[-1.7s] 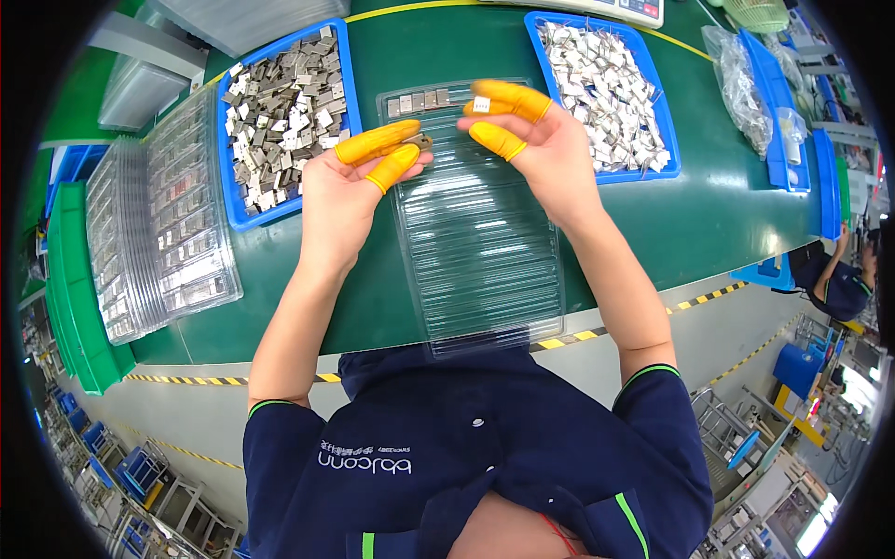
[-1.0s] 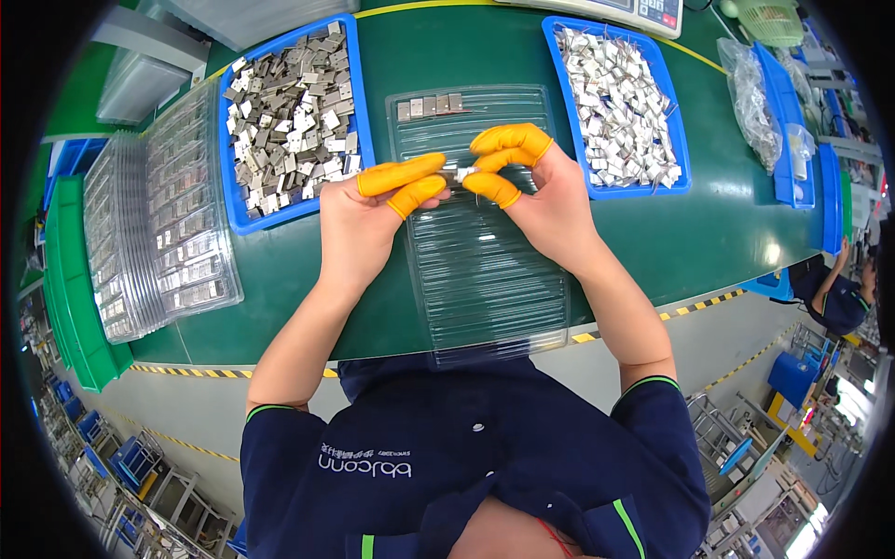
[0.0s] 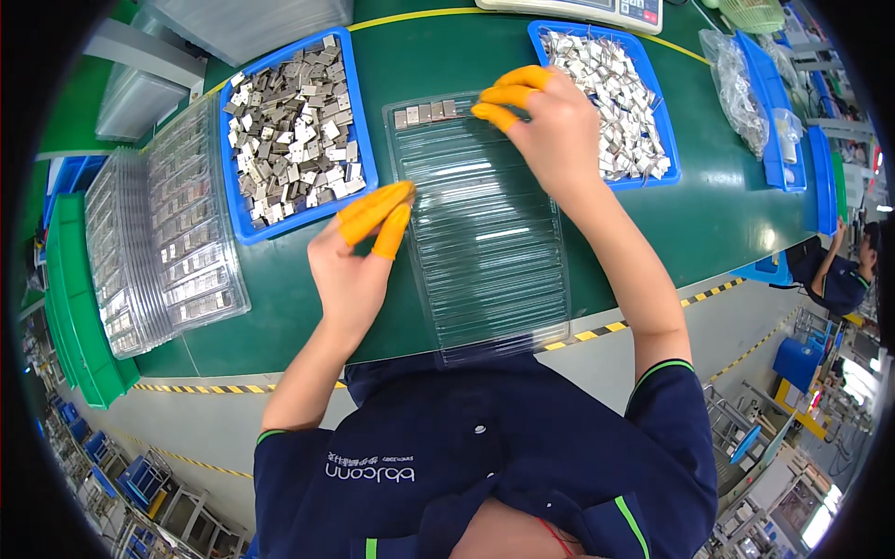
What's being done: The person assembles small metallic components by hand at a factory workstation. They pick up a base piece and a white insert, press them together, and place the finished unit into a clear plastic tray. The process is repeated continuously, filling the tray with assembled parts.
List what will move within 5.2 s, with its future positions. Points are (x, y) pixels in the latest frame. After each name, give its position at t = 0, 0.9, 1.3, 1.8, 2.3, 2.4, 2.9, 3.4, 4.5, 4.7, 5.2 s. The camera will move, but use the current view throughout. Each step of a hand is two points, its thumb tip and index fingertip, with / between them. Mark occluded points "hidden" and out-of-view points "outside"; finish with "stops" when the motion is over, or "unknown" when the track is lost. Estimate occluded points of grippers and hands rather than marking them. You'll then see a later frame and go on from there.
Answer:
small metal shell: hidden hidden hidden (372, 149) (438, 173) (440, 174) (440, 182) (434, 182) (448, 195) (475, 128) (410, 216)
white insert with metal tab: hidden hidden hidden (617, 84) (461, 164) (452, 167) (455, 161) (448, 181) hidden hidden hidden
left hand: (401, 216)/(400, 189) (326, 143)/(316, 116) (323, 137)/(301, 125) (368, 161)/(363, 134) (423, 190)/(418, 157) (425, 195)/(420, 164) (428, 196)/(425, 172) (420, 196)/(417, 174) (432, 213)/(428, 183) (428, 229)/(425, 202) (411, 232)/(424, 227)
right hand: (491, 111)/(498, 98) (592, 94)/(602, 81) (595, 101)/(602, 90) (617, 82)/(627, 78) (473, 162)/(470, 137) (476, 165)/(467, 147) (476, 173)/(468, 150) (465, 190)/(462, 168) (456, 207)/(453, 185) (477, 155)/(478, 129) (464, 220)/(440, 197)

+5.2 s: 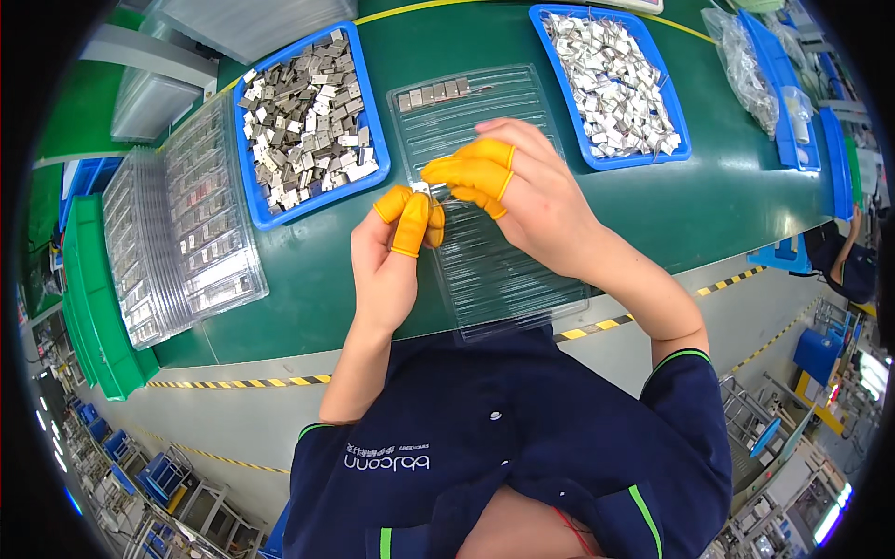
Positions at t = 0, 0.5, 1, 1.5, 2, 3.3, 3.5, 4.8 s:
small metal shell: (420, 189) (447, 190) (442, 177) (479, 81) (472, 83) stops
small metal shell: hidden hidden hidden hidden hidden (348, 100) (411, 121) (488, 166)
white insert with metal tab: hidden hidden hidden hidden hidden (605, 60) (560, 105) (498, 167)
left hand: (422, 207)/(435, 203) (442, 213)/(454, 204) (444, 200)/(459, 191) (423, 245)/(425, 219) (356, 161)/(350, 136) (351, 114)/(342, 92) (418, 133)/(415, 113) (478, 182)/(471, 158)
right hand: (475, 195)/(449, 170) (479, 194)/(474, 181) (475, 191)/(472, 172) (509, 80)/(499, 68) (592, 67)/(600, 43) (616, 65)/(616, 51) (570, 96)/(559, 79) (508, 174)/(507, 146)

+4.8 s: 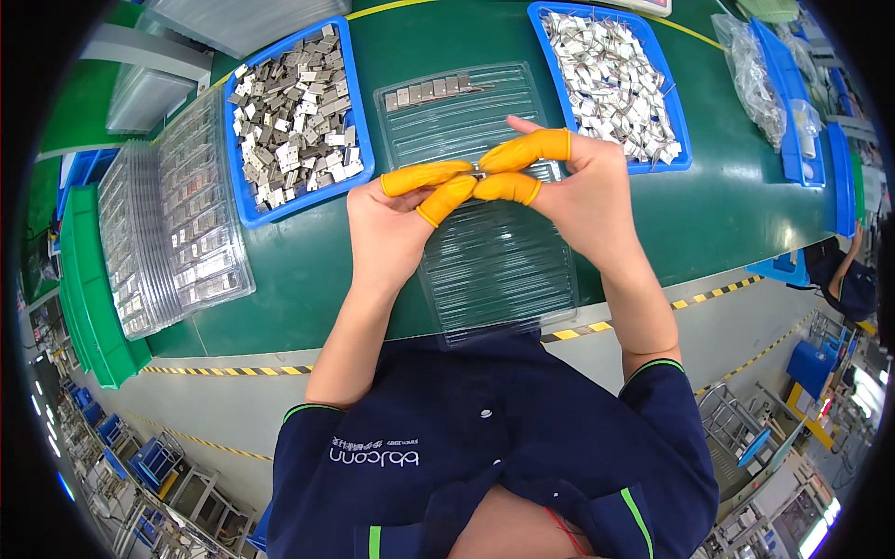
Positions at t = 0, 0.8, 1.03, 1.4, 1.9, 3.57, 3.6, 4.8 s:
small metal shell: (474, 170) (452, 171) (426, 173) (432, 178) (441, 184) (468, 86) stops
left hand: (462, 188)/(456, 162) (434, 182)/(449, 162) (411, 181)/(426, 155) (405, 179)/(421, 153) (431, 181)/(424, 125) (435, 250)/(431, 204) (428, 244)/(427, 199) (361, 140)/(361, 114)
right hand: (493, 181)/(492, 152) (472, 182)/(463, 162) (457, 177)/(437, 156) (454, 183)/(419, 155) (480, 184)/(453, 158) (539, 72)/(531, 48) (558, 66)/(557, 43) (568, 60)/(572, 56)

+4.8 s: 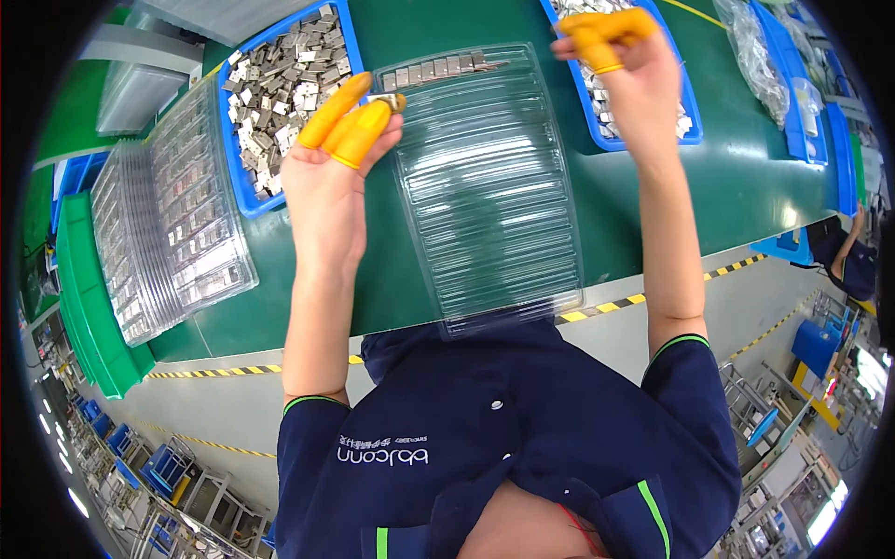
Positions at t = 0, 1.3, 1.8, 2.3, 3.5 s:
small metal shell: (383, 101) (455, 144) (443, 124) (491, 62) (487, 61)
white insert with metal tab: (564, 35) (469, 143) hidden hidden hidden
left hand: (369, 115)/(367, 90) (440, 155)/(439, 132) (429, 135)/(429, 110) (385, 201)/(386, 175) (321, 111)/(306, 94)
right hand: (581, 33)/(585, 29) (471, 146)/(464, 122) (462, 132)/(454, 111) (511, 66)/(509, 56) (635, 48)/(645, 43)

